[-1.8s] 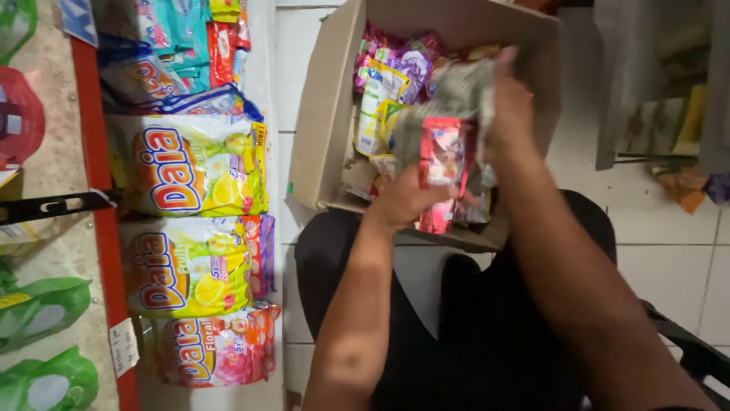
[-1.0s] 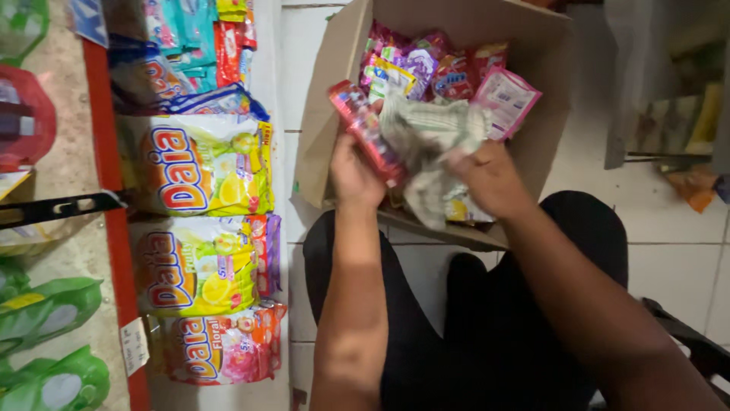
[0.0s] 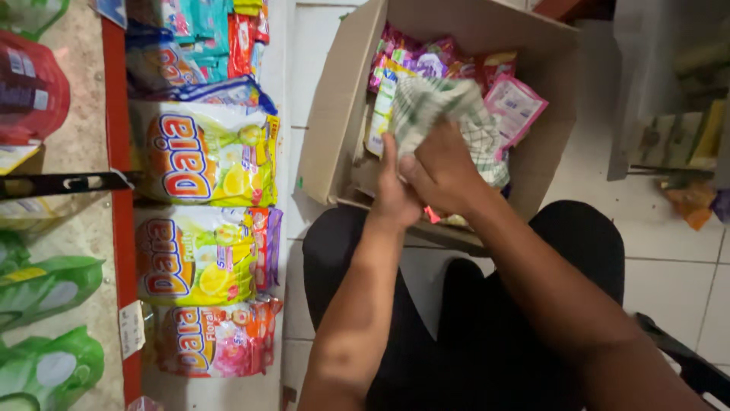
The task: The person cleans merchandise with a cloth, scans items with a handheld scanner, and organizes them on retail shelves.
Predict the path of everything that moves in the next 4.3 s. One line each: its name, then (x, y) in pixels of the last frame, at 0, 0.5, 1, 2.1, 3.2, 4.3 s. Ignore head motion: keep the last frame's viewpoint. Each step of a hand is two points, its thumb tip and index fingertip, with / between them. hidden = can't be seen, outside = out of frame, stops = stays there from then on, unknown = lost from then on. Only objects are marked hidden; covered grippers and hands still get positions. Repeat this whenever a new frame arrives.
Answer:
red So Klin pouch: (430, 212) (355, 146) (502, 292) hidden hidden hidden
green and white checked cloth: (451, 118) (442, 162) (457, 149) stops
left hand: (384, 139)/(426, 122) (306, 134)/(338, 101) (480, 248)/(502, 193) unknown
right hand: (396, 171)/(403, 156) (479, 139)/(477, 132) (613, 327)/(542, 279) unknown

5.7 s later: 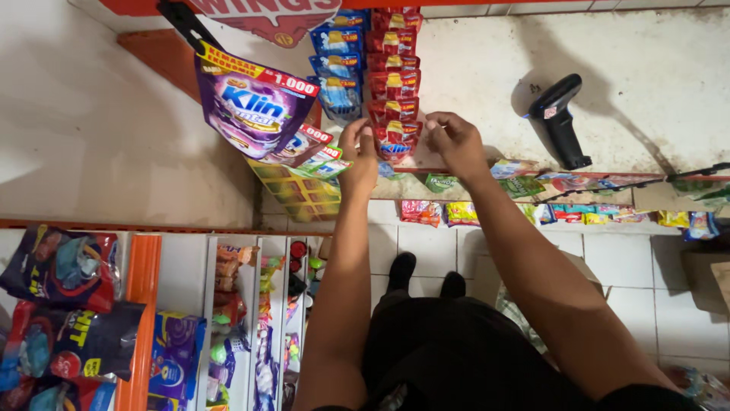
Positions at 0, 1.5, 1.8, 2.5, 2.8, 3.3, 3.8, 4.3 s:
left hand: (366, 129)/(366, 122) (364, 109)/(358, 100) (369, 114)/(361, 105) (367, 117)/(359, 108) (368, 119)/(361, 110) (369, 123)/(369, 116) (352, 110)/(368, 101) (432, 193)/(411, 156)
right hand: (430, 127)/(428, 125) (438, 110)/(434, 103) (442, 72)/(443, 69) (414, 16)/(408, 11) (417, 13)/(419, 2) (439, 79)/(435, 78) (424, 128)/(408, 111) (448, 202)/(447, 183)

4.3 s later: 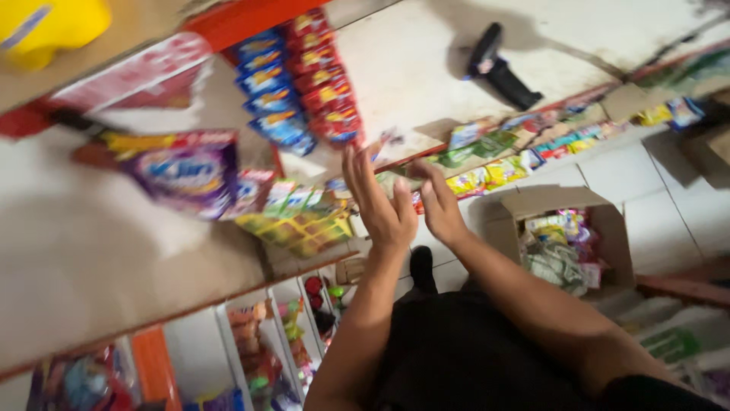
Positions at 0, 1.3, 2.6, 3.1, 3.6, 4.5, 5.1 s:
red So Klin pouch: hidden (397, 243) (437, 225) (433, 218) (373, 139) (352, 143) (350, 144)
left hand: (400, 184)/(365, 157) (409, 254)/(408, 252) (438, 248)/(423, 223) (425, 235)/(438, 226) (343, 167)/(338, 151) (326, 147)/(324, 136) (321, 143)/(325, 137)
right hand: (425, 185)/(418, 167) (419, 255)/(422, 258) (437, 232)/(432, 233) (450, 230)/(447, 225) (391, 143)/(389, 151) (364, 128)/(359, 128) (367, 133)/(364, 129)

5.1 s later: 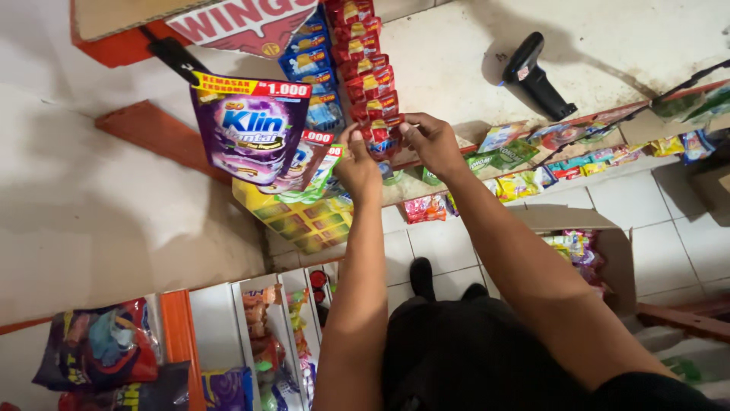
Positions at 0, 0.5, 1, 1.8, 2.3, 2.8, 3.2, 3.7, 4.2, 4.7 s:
green and white checked cloth: (560, 286) (560, 286) (560, 286) (560, 286) (560, 286) (552, 285) (553, 287) (547, 266) stops
large yellow So Klin Lantai pouch: hidden hidden hidden hidden (535, 277) (535, 277) (535, 277) (535, 277) (535, 277) (551, 277)
small yellow So Klin Lantai pouch: hidden hidden hidden (584, 242) (584, 242) (584, 242) (570, 245) (597, 278) (579, 302) (579, 302)
pink and white pouch: (597, 296) (597, 296) (597, 296) (597, 296) (597, 296) (576, 294) (563, 293) (586, 288) hidden hidden
purple pouch: hidden hidden hidden (587, 253) (587, 253) (587, 253) (587, 253) (606, 291) (592, 304) (592, 304)
left hand: (355, 131)/(359, 125) (387, 151)/(359, 131) (512, 226)/(503, 196) (549, 281)/(544, 280) (570, 265)/(569, 264) (562, 258)/(560, 248) (560, 267)/(567, 239) (572, 283)/(579, 280) (553, 308)/(566, 301) (554, 320)/(564, 312)
right hand: (402, 126)/(398, 122) (431, 151)/(434, 137) (563, 351)/(555, 359) (548, 301)/(542, 302) (571, 261)/(590, 269) (547, 273)/(550, 278) (533, 281)/(535, 288) (602, 287)/(600, 287) (532, 249)/(533, 250) (569, 274)/(569, 273)

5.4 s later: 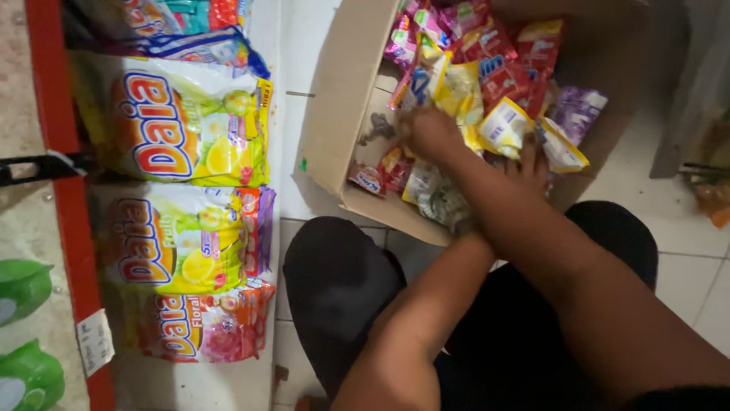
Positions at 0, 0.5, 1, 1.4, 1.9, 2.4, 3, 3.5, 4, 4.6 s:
green and white checked cloth: (445, 203) (445, 203) (445, 203) (445, 203) (445, 203) (445, 203) (445, 203) (486, 216) (635, 187) (571, 98)
large yellow So Klin Lantai pouch: (454, 97) (425, 96) (556, 51) (465, 88) (393, 151) (427, 134) (478, 72) (414, 97) (387, 68) (372, 64)
left hand: (544, 192)/(536, 153) (533, 186)/(527, 158) (538, 170)/(512, 173) (487, 147)/(478, 145) (419, 181)/(413, 181) (454, 170)/(459, 161) (443, 84)/(451, 74) (383, 56)/(401, 51) (353, 61)/(374, 25) (352, 56)/(357, 23)
right hand: (406, 135)/(413, 121) (441, 88)/(453, 86) (623, 50)/(619, 45) (495, 56)/(478, 62) (415, 54)/(415, 31) (504, 32)/(516, 10) (505, 114)/(524, 54) (467, 207)/(476, 190) outside (596, 96)/(681, 21)

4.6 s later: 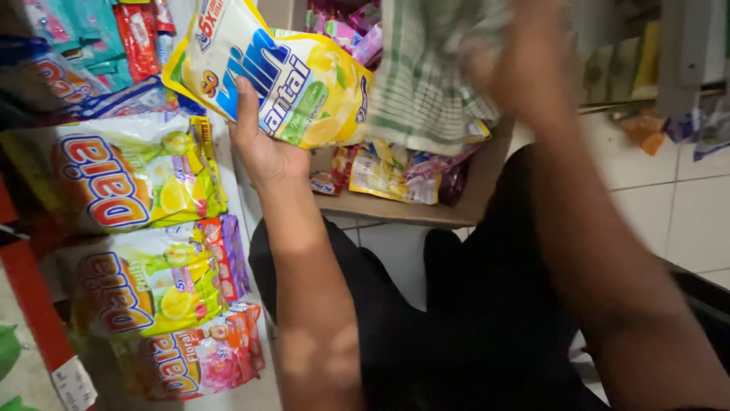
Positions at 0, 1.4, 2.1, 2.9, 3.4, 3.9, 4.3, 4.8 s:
green and white checked cloth: (433, 74) (455, 61) (455, 61) (384, 105) (405, 149) stops
large yellow So Klin Lantai pouch: (274, 82) (290, 79) (290, 86) (282, 63) (296, 67) (280, 77) (282, 80) (316, 74)
small yellow So Klin Lantai pouch: (464, 105) (464, 105) (426, 50) (451, 58) (399, 30) (418, 30) (438, 9) (438, 9)
left hand: (240, 81)/(242, 51) (268, 73)/(263, 49) (263, 75)/(256, 54) (272, 63)/(264, 41) (280, 63)/(272, 39) (270, 80)/(256, 55) (278, 80)/(264, 59) (313, 69)/(303, 51)
right hand: (461, 67)/outside (392, 146)/(396, 141) (447, 51)/(442, 33) (368, 124)/(376, 119) (375, 100)/(379, 67) (408, 86)/(406, 75) (379, 91)/(375, 90) (399, 75)/(417, 45)

